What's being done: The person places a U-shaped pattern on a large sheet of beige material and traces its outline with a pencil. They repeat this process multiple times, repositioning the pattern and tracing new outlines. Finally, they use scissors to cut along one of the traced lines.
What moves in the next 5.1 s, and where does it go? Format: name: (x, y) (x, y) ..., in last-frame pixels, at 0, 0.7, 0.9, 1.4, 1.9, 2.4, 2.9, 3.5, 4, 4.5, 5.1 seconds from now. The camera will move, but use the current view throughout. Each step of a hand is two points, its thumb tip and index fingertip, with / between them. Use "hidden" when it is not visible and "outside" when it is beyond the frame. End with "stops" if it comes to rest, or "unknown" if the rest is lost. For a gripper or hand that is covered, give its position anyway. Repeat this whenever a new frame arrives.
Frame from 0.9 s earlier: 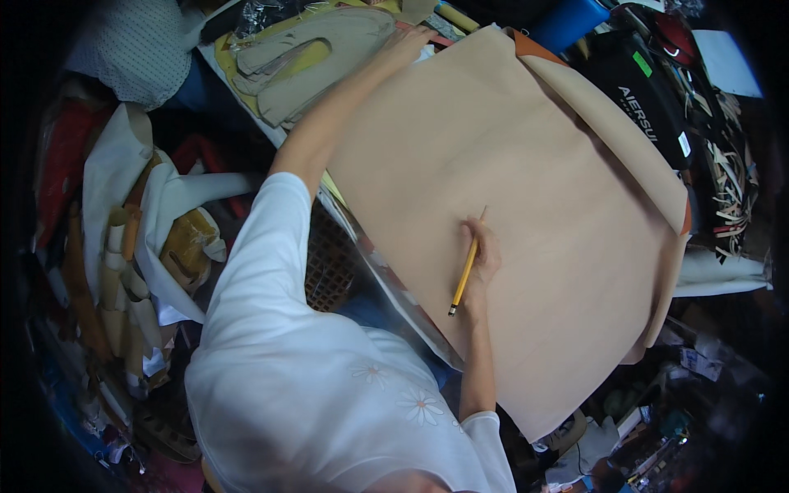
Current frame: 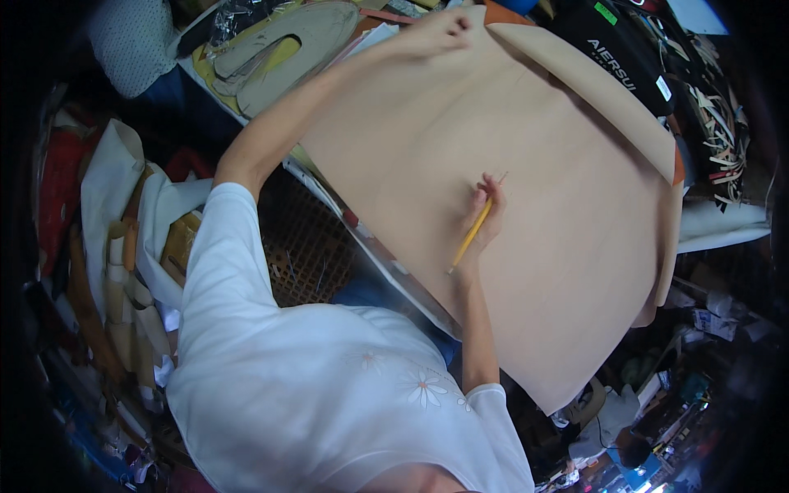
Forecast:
large beige sheet with orange underside: (505, 191) (576, 219) (576, 210) (568, 210) (562, 204) (568, 211) (564, 209) (557, 205) (528, 222) stops
yellow pencil: (473, 229) (475, 202) (473, 188) (435, 122) (424, 43) (499, 51) (468, 34) (426, 35) (426, 35) hidden hidden
blue-handled scissors: hidden hidden hidden hidden hidden hidden (425, 5) outside (333, 114) (451, 350) (474, 373)
stack of white papers and yellow folders: (370, 41) (370, 41) (370, 41) (370, 108) (366, 114) stops
thin reddish strip: (385, 16) (385, 16) (385, 16) (385, 16) (385, 16) (415, 16) (413, 11) (412, 6) (412, 6) hidden hidden
left hand: (466, 46)/(462, 31) (520, 122)/(523, 110) (396, 69)/(381, 49) (330, 84)/(331, 63) (343, 41)/(347, 26) (426, 44)/(433, 42) outside outside (328, 150)/(343, 137) (435, 351)/(458, 344) (471, 378)/(489, 379)
right hand: (479, 192)/(489, 180) (477, 160)/(490, 140) (460, 145)/(467, 135) (453, 107)/(461, 92) (442, 64)/(456, 63) (474, 49)/(475, 46) (462, 59)/(463, 56) (449, 42)/(460, 24) (369, 225)/(367, 206) (451, 373)/(463, 370) (452, 371)/(465, 366)

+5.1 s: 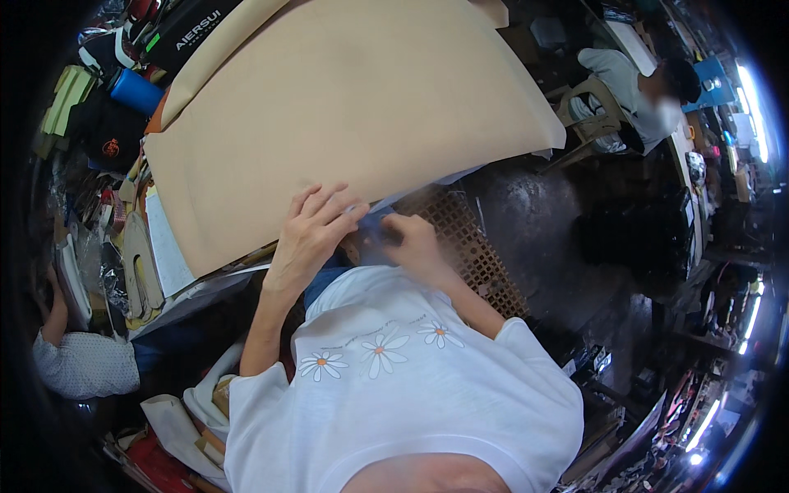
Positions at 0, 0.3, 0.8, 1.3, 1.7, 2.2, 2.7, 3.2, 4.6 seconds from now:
large beige sheet with orange underside: (351, 111) (351, 111) (346, 98) (346, 125) (351, 134) (364, 147) (366, 146) (363, 146) (356, 138)
blue-handled scissors: (372, 222) (520, 187) (537, 174) (503, 186) (475, 245) (477, 260) (477, 245) (479, 232) (481, 152)
left hand: (347, 229)/(354, 209) (289, 229)/(305, 226) (191, 178)/(196, 172) (263, 199)/(242, 196) (422, 210)/(411, 196) (458, 207)/(458, 206) (465, 211)/(464, 209) (464, 211)/(462, 211) (473, 221)/(472, 220)
right hand: (382, 243)/(383, 227) (482, 184)/(489, 190) (512, 162)/(514, 168) (478, 184)/(480, 190) (465, 265)/(462, 270) (461, 281)/(460, 285) (463, 264)/(465, 268) (467, 250)/(467, 259) (475, 164)/(468, 179)

